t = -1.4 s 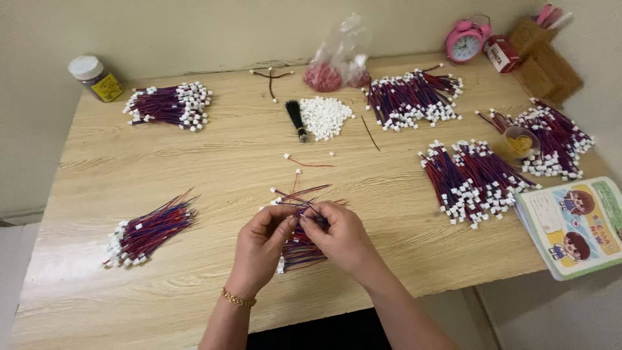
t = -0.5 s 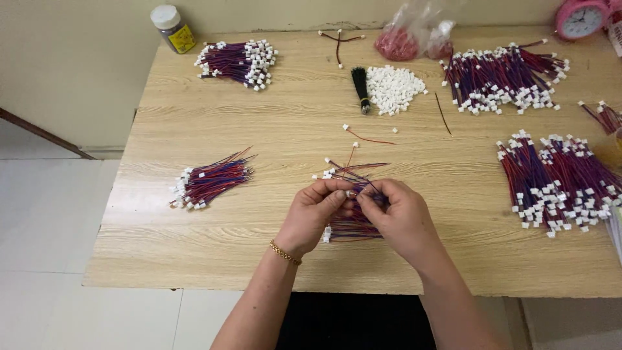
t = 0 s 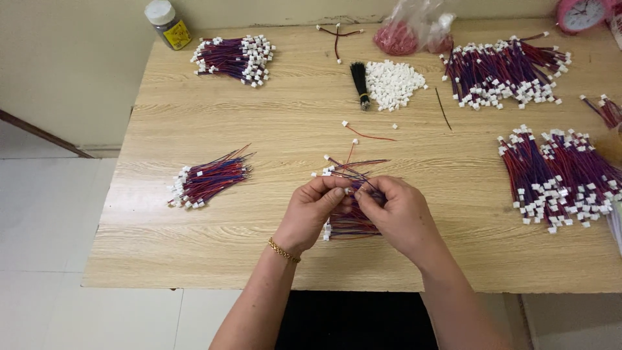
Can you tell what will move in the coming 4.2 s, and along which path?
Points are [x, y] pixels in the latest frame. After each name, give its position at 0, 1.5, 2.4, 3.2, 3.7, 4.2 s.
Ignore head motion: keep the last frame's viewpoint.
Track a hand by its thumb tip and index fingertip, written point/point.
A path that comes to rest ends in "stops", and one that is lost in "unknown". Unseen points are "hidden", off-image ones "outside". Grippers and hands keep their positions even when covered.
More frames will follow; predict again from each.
red wire with white connector: [351, 192] [359, 162] hidden hidden hidden hidden
red wire with white connector: [351, 152] [351, 152] [328, 138] [359, 194] stops
few blue wires: [367, 186] [403, 158] [377, 173] [369, 187] [373, 202] [374, 201]
left hand: [341, 191]/[348, 183] [336, 173]/[340, 166] [339, 136]/[339, 127] [357, 194]/[358, 190] [340, 190]/[345, 184] [346, 190]/[349, 182]
right hand: [358, 194]/[362, 195] [392, 165]/[380, 170] [376, 180]/[377, 179] [367, 196]/[366, 193] [359, 204]/[361, 203] [362, 202]/[364, 201]

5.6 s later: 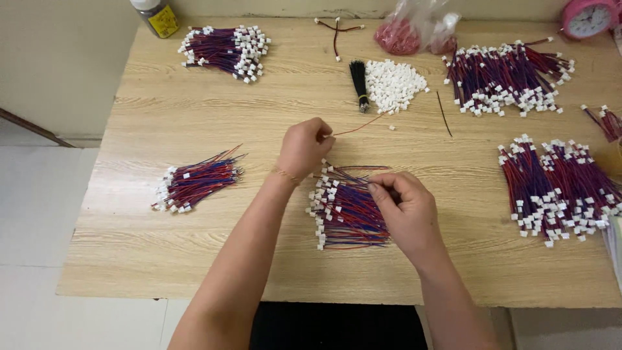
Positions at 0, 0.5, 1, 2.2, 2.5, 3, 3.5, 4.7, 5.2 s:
pile of red and blue wires with white connectors: [350, 209] [350, 209] [350, 209] [350, 209] [350, 209] [344, 212] [341, 202] [346, 194] [335, 194]
red wire with white connector: [356, 128] [360, 193] [351, 206] [354, 203] [356, 171] [354, 181] hidden hidden hidden
few blue wires: [374, 183] [372, 203] [365, 216] [361, 208] hidden hidden hidden hidden hidden
left hand: [332, 141]/[328, 132] [343, 204]/[347, 193] [333, 204]/[340, 197] [341, 205]/[347, 195] [328, 165]/[331, 156] [321, 175]/[326, 164] [319, 178]/[320, 161] [313, 163]/[316, 145] [311, 163]/[314, 148]
right hand: [371, 186]/[370, 182] [370, 205]/[370, 203] [361, 217]/[363, 213] [362, 211]/[363, 208] [365, 194]/[377, 174] [358, 217]/[360, 202] [347, 217]/[349, 186] [350, 172]/[361, 144] [354, 101]/[370, 109]

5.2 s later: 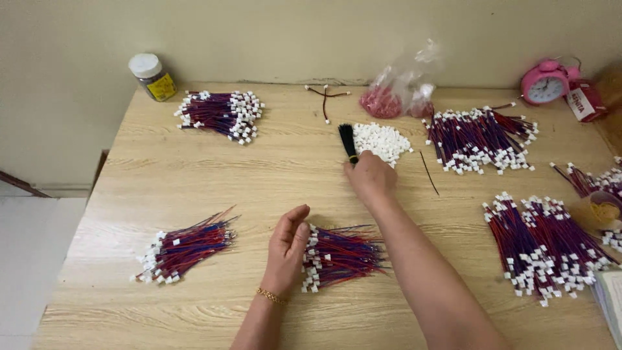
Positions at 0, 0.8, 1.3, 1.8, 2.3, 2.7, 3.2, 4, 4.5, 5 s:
bundle of black wires: [348, 143] [350, 277] [353, 293] [354, 292] [333, 286] [344, 297] [344, 294] [341, 293] [344, 290] [334, 284]
yellow rubber band: [353, 157] [349, 248] [349, 263] [350, 266] [331, 256] [340, 264] [342, 264] [338, 263] [341, 265] [343, 270]
left hand: [305, 226]/[307, 209] [355, 290]/[355, 257] [357, 316]/[359, 272] [355, 317]/[354, 272] [339, 298]/[337, 257] [352, 312]/[354, 272] [353, 311]/[349, 270] [348, 311]/[343, 265] [351, 310]/[339, 267] [334, 295]/[334, 268]
right hand: [344, 162]/[359, 168] [370, 278]/[376, 259] [366, 294]/[368, 298] [361, 287]/[368, 295] [362, 294]/[365, 290] [355, 297]/[361, 299] [356, 296]/[359, 292] [351, 297]/[356, 294] [354, 295]/[358, 296] [372, 317]/[374, 319]

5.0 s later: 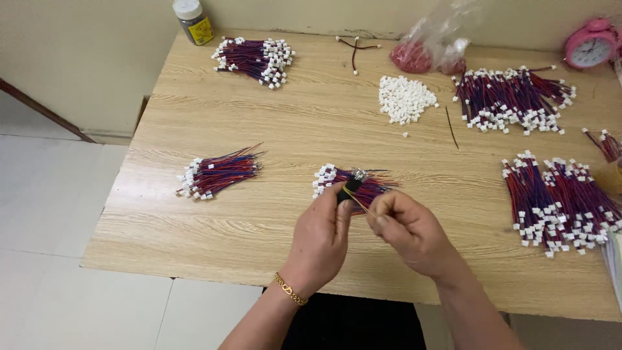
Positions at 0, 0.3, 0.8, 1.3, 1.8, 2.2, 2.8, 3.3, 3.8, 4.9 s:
bundle of black wires: [348, 190] [359, 204] [345, 195] [338, 193] [341, 196] [340, 197] [343, 217] [314, 209] hidden [436, 201]
pile of red and blue wires with white connectors: [352, 184] [352, 184] [352, 184] [352, 184] [352, 184] [352, 184] [352, 184] [352, 184] [352, 184] [362, 201]
yellow rubber band: [357, 199] [359, 204] [349, 199] [349, 202] [343, 198] [344, 202] hidden hidden hidden hidden
left hand: [347, 202]/[349, 184] [358, 214]/[356, 197] [345, 202]/[351, 201] [337, 204]/[339, 218] [339, 207]/[344, 217] [338, 209]/[346, 213] [340, 229]/[348, 232] [314, 223]/[327, 215] unknown
right hand: [378, 220]/[380, 223] [385, 200]/[378, 199] [356, 215]/[352, 205] [358, 224]/[355, 221] [356, 210]/[355, 201] [356, 208]/[355, 206] [418, 175]/[417, 177] [587, 145]/[580, 147] outside [443, 221]/[445, 215]

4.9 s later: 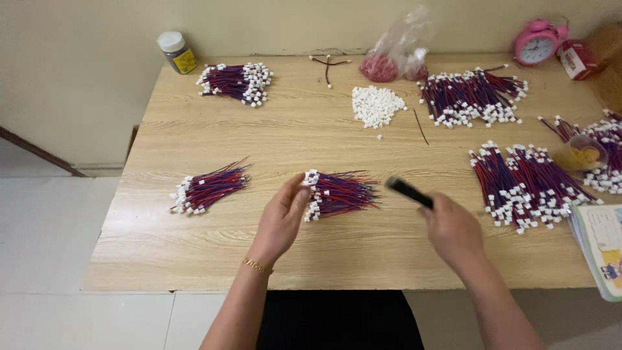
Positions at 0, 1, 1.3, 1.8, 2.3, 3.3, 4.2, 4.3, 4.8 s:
bundle of black wires: [412, 193] [421, 189] [423, 189] [429, 197] stops
pile of red and blue wires with white connectors: [339, 194] [334, 185] [334, 184] [334, 180] [328, 182] stops
small bunch of black wires: hidden hidden hidden hidden [455, 177] [365, 217] [369, 225] [366, 223] [360, 206]
left hand: [308, 194]/[306, 175] [333, 203]/[328, 176] [333, 202]/[328, 175] [333, 197]/[326, 170] [363, 194]/[356, 163] [349, 199]/[354, 173] [300, 199]/[298, 190] [300, 198]/[296, 190] [303, 200]/[306, 192]
right hand: [420, 210]/[423, 206] [422, 202]/[432, 185] [424, 190]/[441, 181] [441, 186]/[448, 184] [458, 181]/[457, 180] [379, 220]/[373, 217] [361, 229]/[358, 224] [358, 224]/[354, 222] [347, 208]/[345, 206]

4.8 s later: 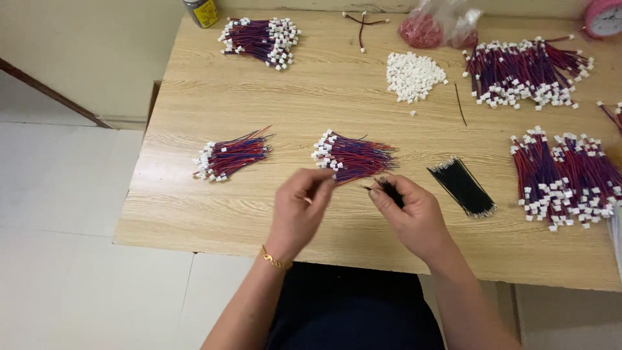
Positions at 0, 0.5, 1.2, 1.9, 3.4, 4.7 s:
small bunch of black wires: [389, 192] [395, 200] [389, 204] [389, 205] [396, 191] [388, 204]
red and blue wire pair with white connector: [348, 180] [368, 201] [362, 199] [363, 202] [362, 212] [362, 212]
left hand: [330, 179]/[333, 171] [359, 199]/[362, 195] [351, 197]/[357, 189] [352, 200]/[358, 193] [331, 181]/[328, 174] [361, 201]/[359, 193]
right hand: [375, 192]/[373, 189] [378, 200]/[375, 197] [371, 203]/[374, 201] [373, 203]/[377, 203] [387, 189]/[386, 188] [373, 202]/[373, 199]

